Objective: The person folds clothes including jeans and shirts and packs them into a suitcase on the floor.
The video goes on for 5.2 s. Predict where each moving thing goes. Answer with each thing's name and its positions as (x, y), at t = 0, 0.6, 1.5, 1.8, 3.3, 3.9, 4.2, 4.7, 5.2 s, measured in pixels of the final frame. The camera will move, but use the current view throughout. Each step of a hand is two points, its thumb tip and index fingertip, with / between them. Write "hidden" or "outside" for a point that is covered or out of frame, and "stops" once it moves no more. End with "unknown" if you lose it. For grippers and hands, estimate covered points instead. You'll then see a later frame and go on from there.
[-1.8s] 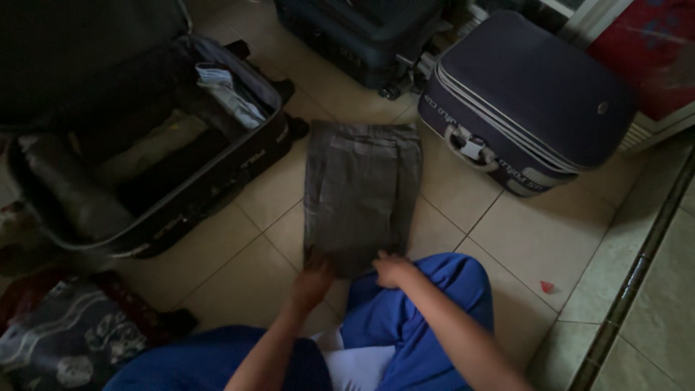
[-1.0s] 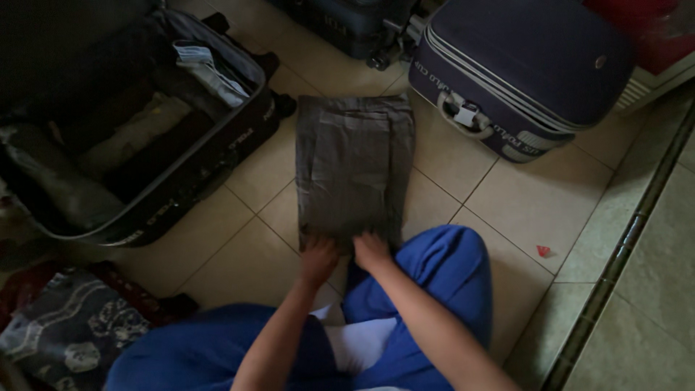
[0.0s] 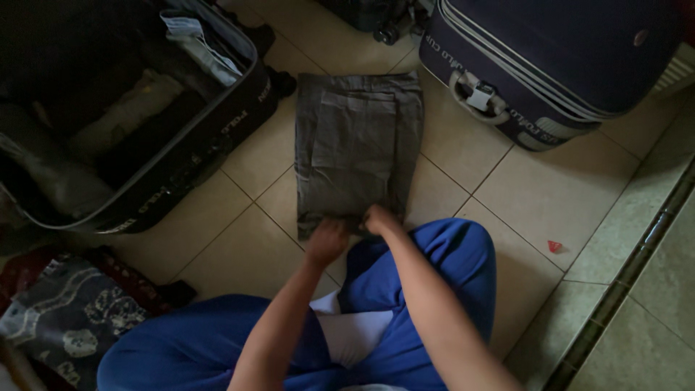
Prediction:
gray cargo pants: (356, 154) (359, 150) (357, 148) (357, 148) (353, 140) (357, 139) stops
left hand: (344, 236)/(343, 231) (345, 223)/(348, 221) (342, 231)/(341, 226) (341, 227)/(343, 217) (331, 205)/(332, 199) (333, 202)/(338, 200) (340, 209)/(340, 198) (335, 201)/(334, 202) (342, 211)/(339, 196)
right hand: (359, 226)/(363, 223) (358, 228)/(359, 229) (363, 216)/(363, 219) (364, 217)/(361, 219) (361, 217)/(355, 210) (357, 214)/(358, 208) (358, 210)/(357, 205) (363, 208)/(363, 190) (365, 209)/(364, 194)

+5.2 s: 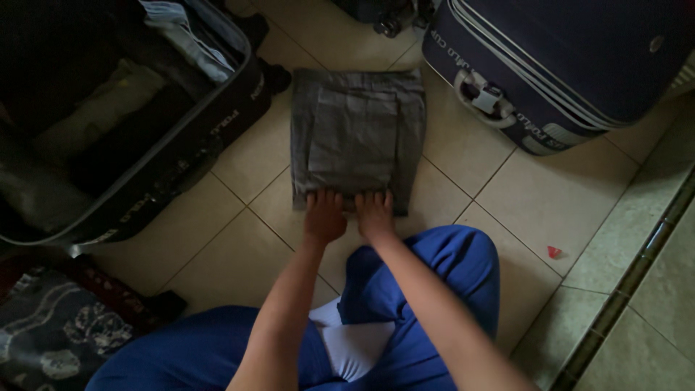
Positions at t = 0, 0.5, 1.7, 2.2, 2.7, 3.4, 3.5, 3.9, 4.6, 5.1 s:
gray cargo pants: (357, 141) (354, 147) (354, 145) (350, 164) (352, 176) (352, 172) stops
left hand: (339, 217)/(335, 201) (345, 220)/(336, 203) (344, 212)/(344, 192) (339, 228)/(339, 214) (345, 244)/(341, 234) (350, 244)/(343, 230) (353, 247)/(343, 231) (350, 236)/(343, 235) (347, 230)/(343, 230) (354, 246)/(345, 219)
right hand: (362, 214)/(361, 199) (351, 222)/(349, 199) (355, 210)/(355, 203) (355, 225)/(355, 225) (355, 167)/(349, 161) (356, 139)/(358, 134) (350, 128)/(353, 124) (355, 117)/(354, 114) (358, 230)/(358, 231) (361, 226)/(360, 225)

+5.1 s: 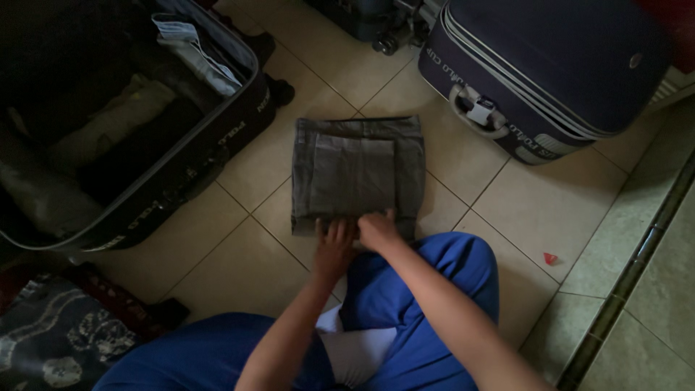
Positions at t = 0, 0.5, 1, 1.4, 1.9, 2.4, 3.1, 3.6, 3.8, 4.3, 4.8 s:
gray cargo pants: (357, 177) (359, 176) (361, 172) (362, 171) (362, 168) (360, 169) (358, 170) (360, 159) (358, 158) (358, 158) (358, 184)
left hand: (360, 250)/(352, 224) (360, 234)/(352, 213) (355, 227)/(354, 208) (355, 220)/(353, 206) (354, 215)/(351, 211) (338, 221)/(333, 200) (342, 220)/(343, 202) (350, 196)/(344, 185) (350, 191)/(344, 175) (349, 192)/(345, 175) (351, 219)/(349, 203)
right hand: (367, 231)/(366, 230) (359, 238)/(359, 223) (363, 227)/(364, 222) (366, 226)/(363, 217) (361, 222)/(361, 204) (362, 220)/(363, 207) (364, 220)/(360, 195) (358, 207)/(357, 187) (359, 201)/(358, 182) (356, 191)/(357, 177) (360, 221)/(357, 198)

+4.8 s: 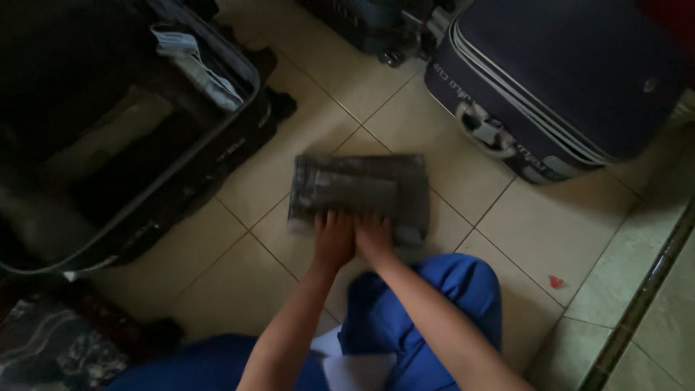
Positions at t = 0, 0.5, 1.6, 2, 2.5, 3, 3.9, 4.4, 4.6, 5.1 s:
gray cargo pants: (358, 199) (359, 226) (358, 223) (358, 217) (359, 211) (361, 203) (363, 193) (364, 188) (364, 185) (365, 179)
left hand: (351, 234)/(349, 218) (352, 255)/(347, 248) (350, 240)/(346, 227) (349, 251)/(342, 221) (337, 233)/(342, 218) (343, 222)/(344, 198) (353, 217)/(345, 176) (352, 209)/(345, 188) (353, 206)/(344, 184) (353, 196)/(343, 177)
right hand: (359, 235)/(357, 213) (357, 268)/(359, 248) (355, 253)/(354, 232) (353, 242)/(352, 224) (354, 243)/(353, 212) (353, 219)/(356, 199) (359, 215)/(353, 173) (368, 210)/(361, 194) (367, 210)/(359, 193) (368, 206)/(365, 172)

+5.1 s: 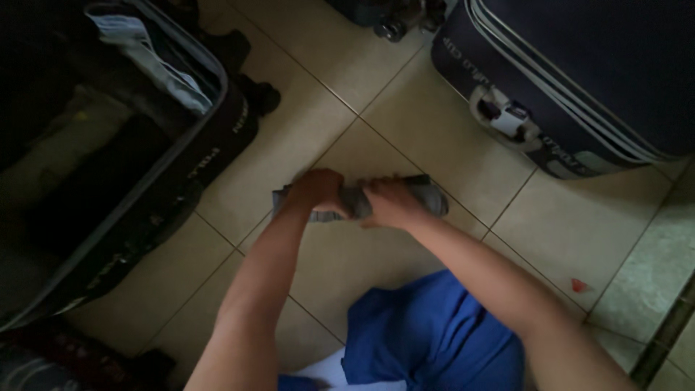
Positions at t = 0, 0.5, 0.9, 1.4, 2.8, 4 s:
gray cargo pants: (359, 200) (359, 202) (354, 201) (340, 241) outside (8, 167)
left hand: (347, 222)/(335, 197) (364, 199)/(328, 204) (355, 217)/(329, 208) (338, 265)/(319, 246) outside outside
right hand: (364, 229)/(360, 190) (360, 223)/(360, 192) (355, 226)/(354, 197) (348, 266)/(338, 235) outside/(13, 106) outside/(49, 167)

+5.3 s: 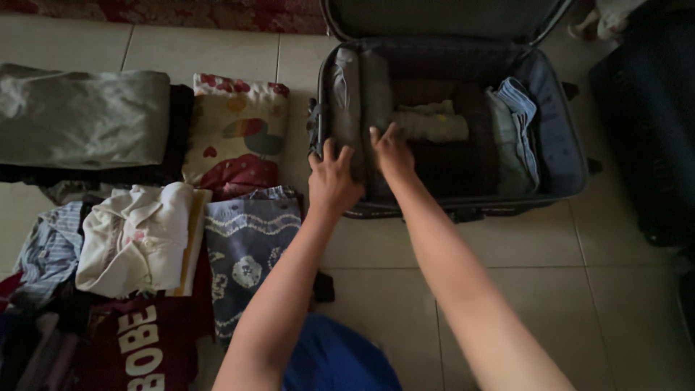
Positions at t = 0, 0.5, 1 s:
right hand: (373, 127)/(394, 123) (362, 162)/(388, 132) (362, 165)/(378, 134)

